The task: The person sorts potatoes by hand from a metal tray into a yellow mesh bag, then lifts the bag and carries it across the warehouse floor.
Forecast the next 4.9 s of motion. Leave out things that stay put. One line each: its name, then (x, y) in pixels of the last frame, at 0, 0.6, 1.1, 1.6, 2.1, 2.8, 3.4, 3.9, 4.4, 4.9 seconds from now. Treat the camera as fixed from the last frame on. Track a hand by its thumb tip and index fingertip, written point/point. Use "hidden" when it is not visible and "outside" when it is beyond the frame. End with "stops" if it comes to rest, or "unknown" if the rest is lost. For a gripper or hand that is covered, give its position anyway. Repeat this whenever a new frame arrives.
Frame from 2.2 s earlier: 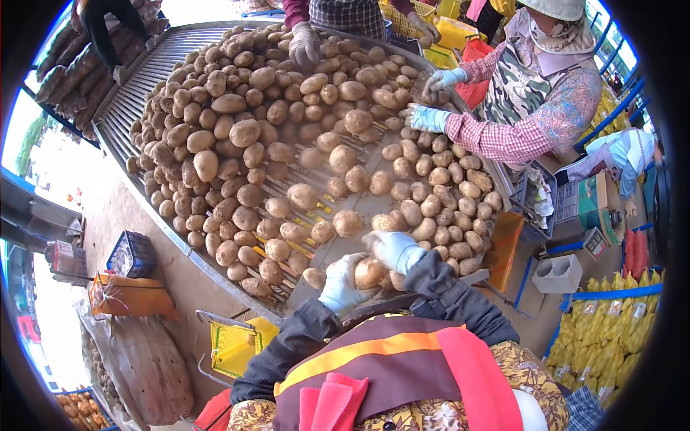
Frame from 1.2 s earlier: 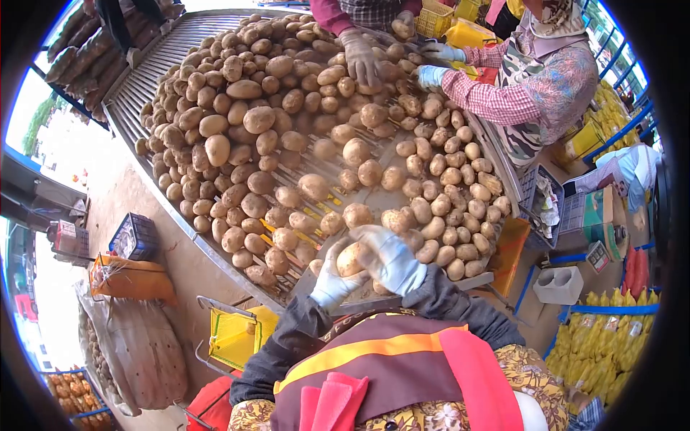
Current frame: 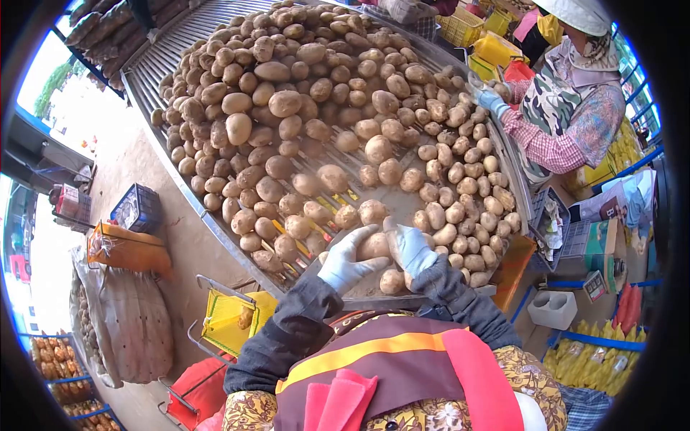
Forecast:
large oval potato: (374, 247) (278, 280) hidden hidden hidden hidden hidden hidden hidden hidden
round tan potato: (372, 212) (372, 212) (373, 206) (319, 257) (268, 285) hidden hidden hidden hidden hidden
oval tan potato: hidden (359, 261) (359, 261) (359, 261) (359, 261) (362, 267) (369, 265) (247, 306) hidden hidden
left hand: (386, 267)/(371, 224) (257, 263)/(282, 267) (236, 313)/(225, 305) (304, 248)/(324, 239) (249, 266)/(272, 266) (369, 285)/(356, 232) (372, 279)/(361, 247) (257, 310)/(240, 297) (258, 249)/(227, 218) (326, 281)/(332, 252)
right hand: (386, 219)/(385, 232) (391, 219)/(392, 202) (364, 206)/(370, 191) (356, 228)/(355, 239) (379, 242)/(378, 224) (354, 243)/(349, 259) (365, 231)/(363, 233) (334, 229)/(335, 217) (235, 222)/(232, 200) (345, 244)/(340, 222)

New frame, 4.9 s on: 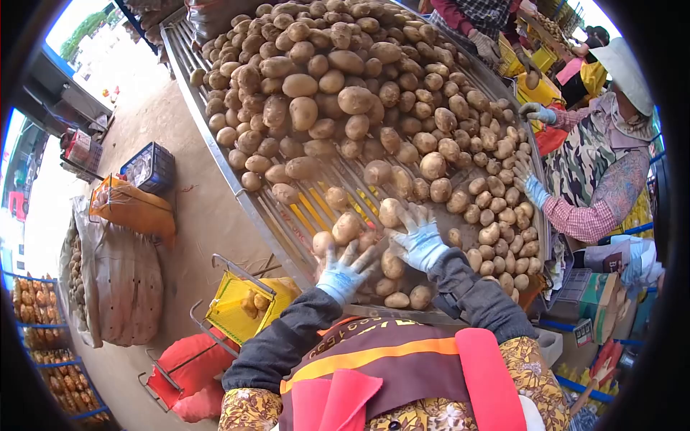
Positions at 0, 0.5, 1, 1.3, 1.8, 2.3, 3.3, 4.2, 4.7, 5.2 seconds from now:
smooth tan potato: hidden hidden (440, 228) (399, 253) (326, 254) (339, 256) (383, 278) hidden hidden hidden
round tan potato: hidden hidden hidden hidden (365, 244) (406, 255) (427, 278) (303, 289) hidden hidden
left hand: (361, 286)/(375, 259) (408, 298)/(416, 289) (376, 272)/(375, 253) (406, 279)/(403, 232) (305, 234)/(328, 231) (316, 242)/(330, 232) (368, 259)/(388, 255) (233, 313)/(252, 298) (203, 310)/(210, 305) (353, 296)/(351, 261)
right hand: (391, 254)/(389, 231) (454, 282)/(463, 261) (443, 210)/(432, 215) (409, 222)/(387, 228) (370, 257)/(356, 234) (419, 233)/(400, 249) (443, 256)/(410, 262) (313, 293)/(304, 263) (357, 239)/(357, 218) (370, 301)/(362, 277)

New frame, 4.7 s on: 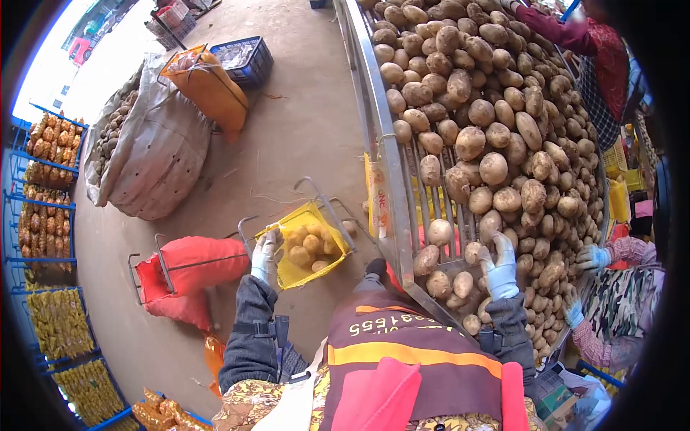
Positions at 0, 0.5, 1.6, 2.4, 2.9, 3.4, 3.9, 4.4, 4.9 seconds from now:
large brown potato: hidden hidden (526, 307) (524, 340) (521, 329) (518, 319) (515, 313) (518, 309) (504, 282)
left hand: (271, 233)/(277, 230) (442, 297)/(458, 265) (531, 298)/(525, 295) (532, 331)/(529, 322) (505, 297)/(508, 290) (537, 299)/(527, 315) (532, 291)/(529, 311) (534, 286)/(531, 312) (509, 257)/(511, 274)
right hand: (482, 251)/(491, 232) (451, 308)/(456, 283) (517, 330)/(538, 298) (524, 282)/(518, 280) (508, 309)/(515, 284) (541, 272)/(521, 277) (536, 288)/(532, 281) (548, 291)/(532, 282) (519, 296)/(522, 283)

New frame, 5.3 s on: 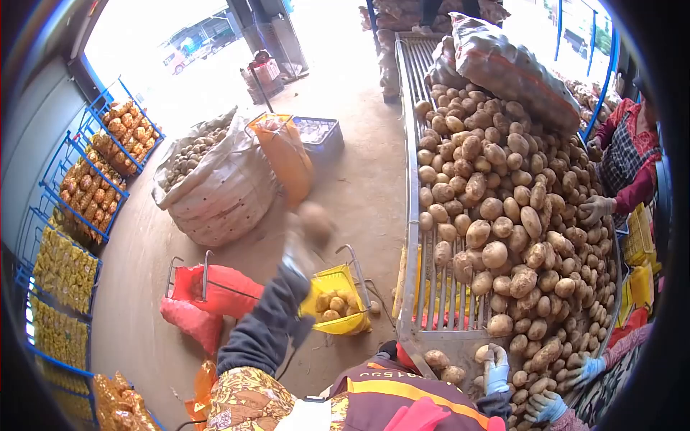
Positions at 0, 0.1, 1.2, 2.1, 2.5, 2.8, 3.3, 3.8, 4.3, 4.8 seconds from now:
large brown potato: (315, 223) (220, 137) hidden hidden hidden hidden hidden hidden hidden hidden
large round potato: hidden hidden hidden (524, 353) (512, 372) (500, 389) (510, 371) (510, 371) (514, 358) (494, 370)
left hand: (295, 219)/(316, 217) (221, 180)/(238, 172) (519, 324)/(539, 301) (528, 328)/(533, 346) (525, 348)/(524, 364) (520, 372)/(511, 385) (524, 352)/(525, 365) (524, 349)/(522, 363) (519, 338)/(524, 354) (503, 343)/(508, 364)
right hand: (487, 351)/(489, 346) (488, 350)/(490, 345) (530, 351)/(546, 344) (538, 356)/(539, 356) (513, 354)/(521, 347) (536, 363)/(530, 361) (527, 363)/(524, 355) (525, 361)/(517, 355) (497, 362)/(532, 346) (519, 360)/(510, 354)

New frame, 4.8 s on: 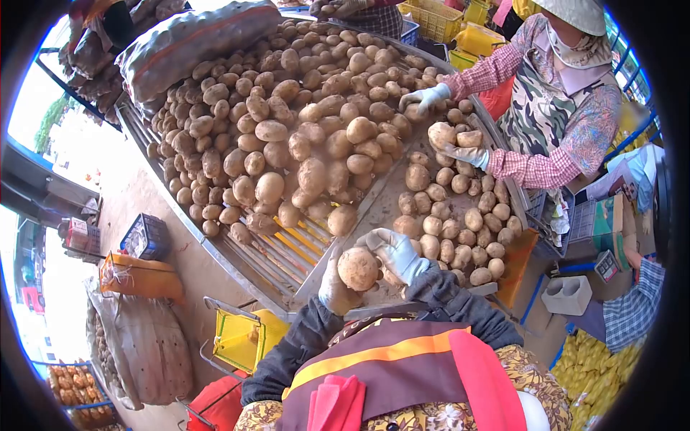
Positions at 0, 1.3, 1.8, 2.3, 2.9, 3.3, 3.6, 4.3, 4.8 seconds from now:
large round potato: (358, 268) (234, 348) hidden hidden hidden hidden hidden hidden hidden
yellow mesh bag: (246, 337) (246, 337) (242, 335) (244, 338) (250, 336) (273, 339) (262, 337) (246, 335) (239, 338)
left hand: (332, 244)/(366, 248) (217, 353)/(224, 347) (254, 350)/(253, 345) (264, 361)/(258, 350) (258, 325)/(267, 326) (278, 344)/(273, 335) (253, 321)/(252, 321) (248, 332)/(250, 331) (236, 344)/(238, 339)
right hand: (366, 237)/(357, 240) (304, 305)/(298, 291) (300, 298)/(294, 291) (298, 298)/(292, 291) (297, 295)/(291, 289) (296, 293)/(291, 286) (301, 291)/(292, 284) (298, 294)/(293, 286) (250, 202)/(252, 176)

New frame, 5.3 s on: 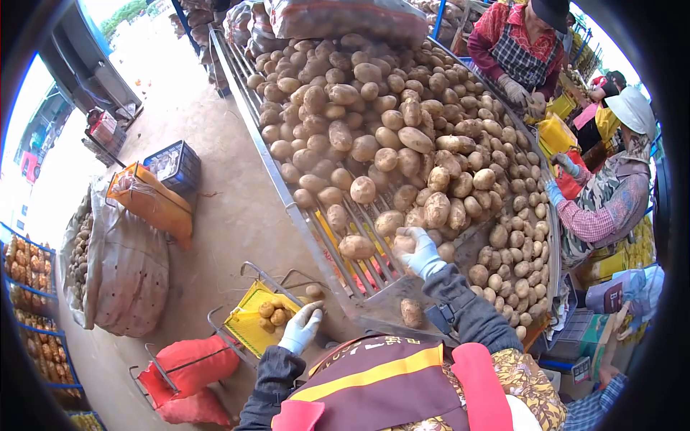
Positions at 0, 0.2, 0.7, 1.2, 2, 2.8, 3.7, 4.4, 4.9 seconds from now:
large pale potato: (404, 244) (400, 259) (363, 288) (367, 299) (362, 308) (351, 303) (325, 325) (269, 347) (273, 339)
left hand: (319, 312)/(321, 303) (353, 291)/(353, 276) (342, 278)/(368, 272) (365, 305)/(360, 282) (379, 330)/(351, 281) (325, 281)/(355, 280) (320, 338)/(314, 315) (256, 354)/(259, 343) (245, 352)/(259, 345)
right hand: (395, 250)/(400, 231) (417, 240)/(400, 242) (368, 281)/(362, 267) (378, 280)/(371, 278) (366, 301)/(361, 287) (366, 304)/(351, 289) (318, 303)/(311, 300) (239, 341)/(244, 342) (239, 328)/(245, 336)

